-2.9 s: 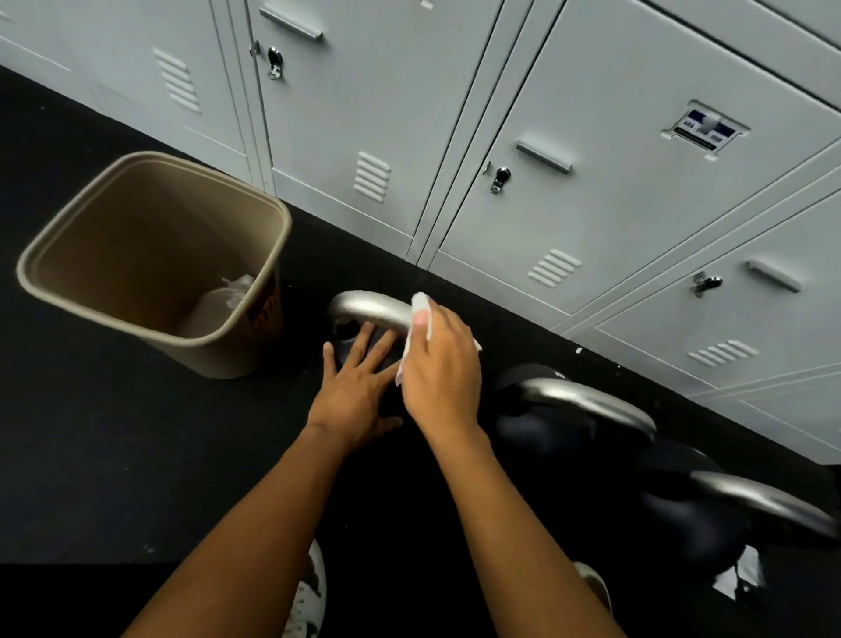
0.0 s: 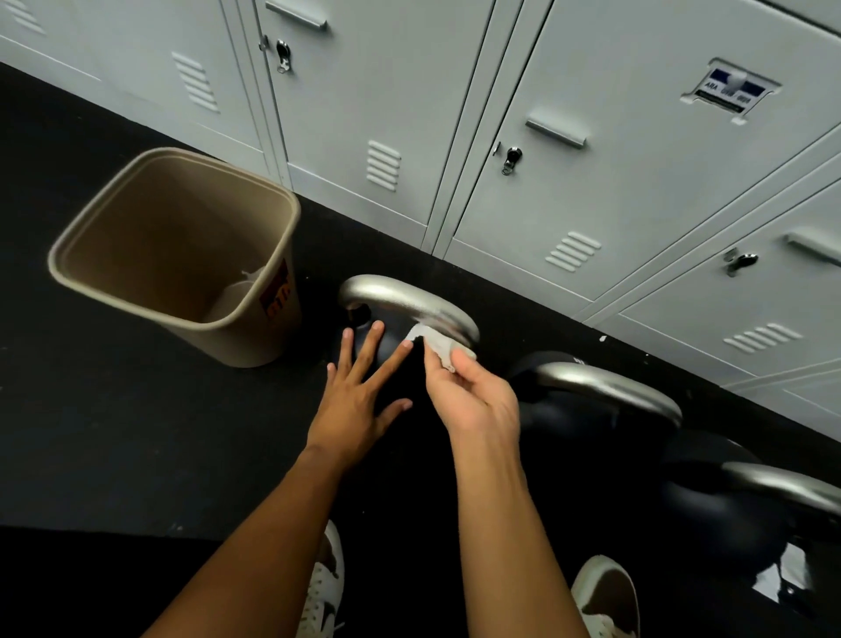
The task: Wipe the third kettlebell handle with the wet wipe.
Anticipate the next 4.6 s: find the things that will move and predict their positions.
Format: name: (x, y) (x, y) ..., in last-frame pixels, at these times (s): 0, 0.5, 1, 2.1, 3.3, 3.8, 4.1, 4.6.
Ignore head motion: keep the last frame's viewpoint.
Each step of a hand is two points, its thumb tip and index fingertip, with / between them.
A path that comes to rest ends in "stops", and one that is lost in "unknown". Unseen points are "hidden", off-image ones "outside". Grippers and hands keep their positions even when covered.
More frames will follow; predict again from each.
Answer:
white wet wipe: hidden hidden (449, 344) (426, 338) (431, 345) (431, 337) (423, 335) (432, 341)

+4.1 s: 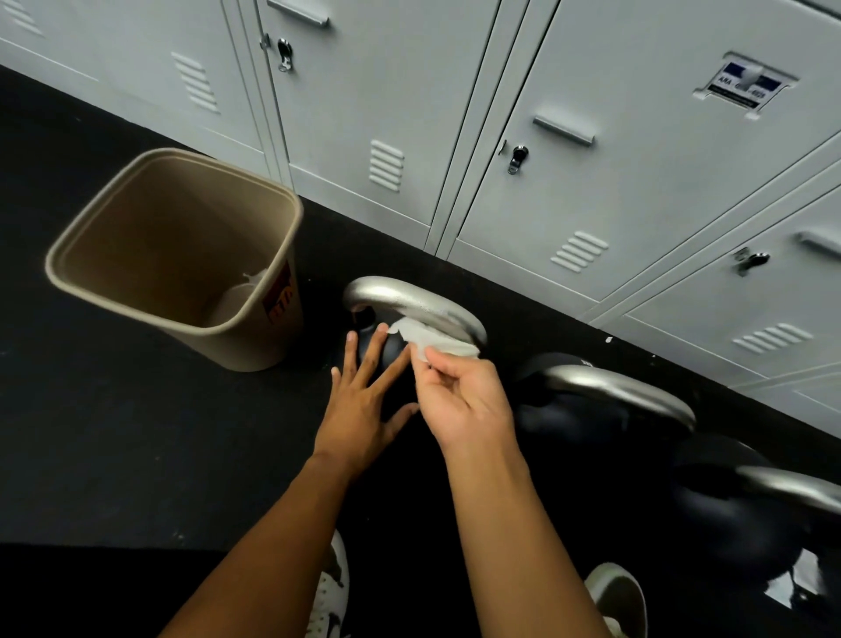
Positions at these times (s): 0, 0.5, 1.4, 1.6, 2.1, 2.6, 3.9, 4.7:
white wet wipe: (431, 338) (440, 344) (436, 337) (405, 328) (408, 333) (424, 337) (409, 326) (378, 323)
right hand: (434, 348)/(422, 334) (437, 342)/(430, 325) (423, 343)/(417, 330) (406, 344)/(406, 327) (403, 342)/(403, 319) (413, 346)/(413, 323) (400, 338)/(395, 325) (372, 345)/(371, 323)

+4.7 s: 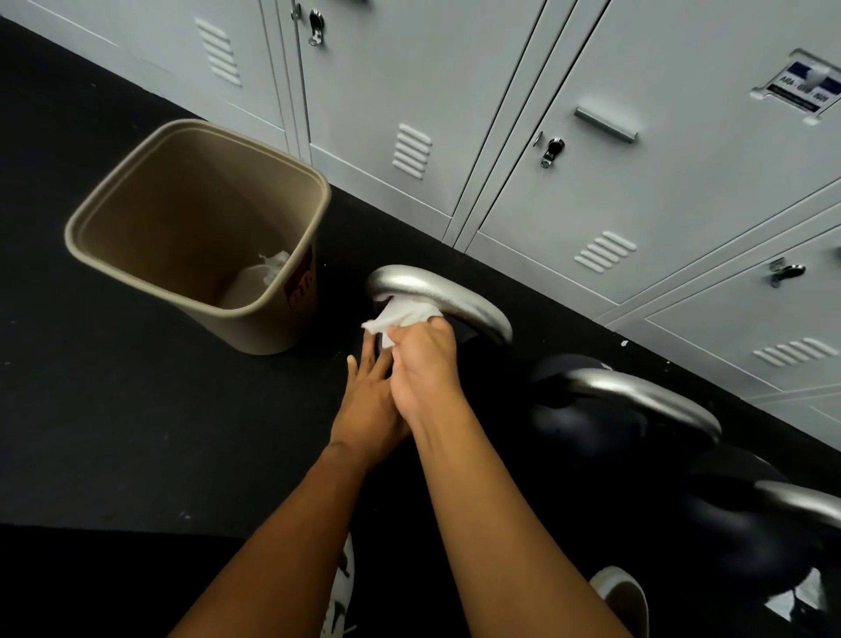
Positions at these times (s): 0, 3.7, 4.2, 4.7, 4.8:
white wet wipe: (402, 314) hidden hidden (482, 345) (476, 332)
left hand: (428, 396)/(415, 338) (431, 400)/(430, 334) stops

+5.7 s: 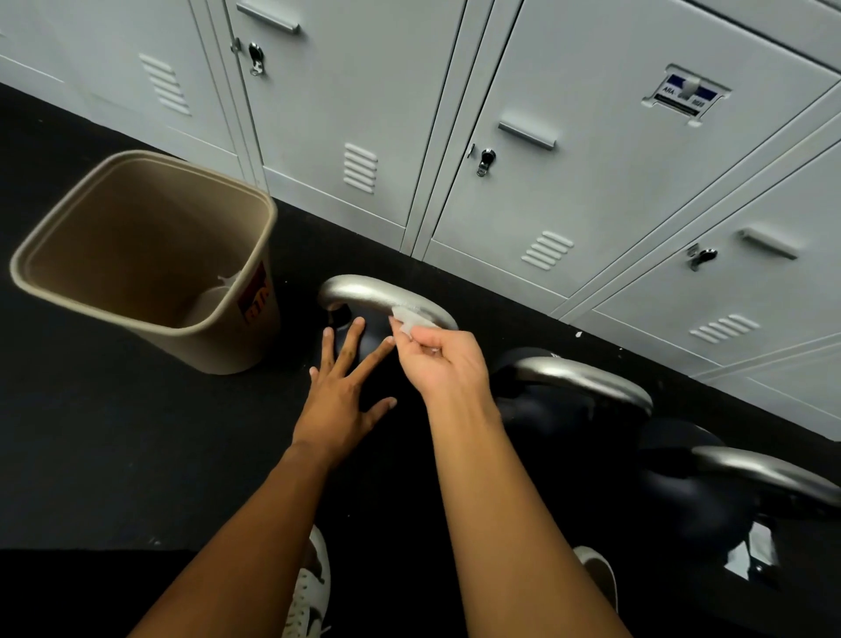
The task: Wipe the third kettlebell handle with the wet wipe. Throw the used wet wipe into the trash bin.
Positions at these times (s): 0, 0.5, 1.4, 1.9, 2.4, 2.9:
white wet wipe: (415, 322) (419, 329) outside hidden hidden hidden
left hand: (391, 402)/(387, 335) (392, 402)/(390, 335) outside unknown
right hand: (433, 329)/(415, 332) (419, 331)/(415, 323) outside unknown

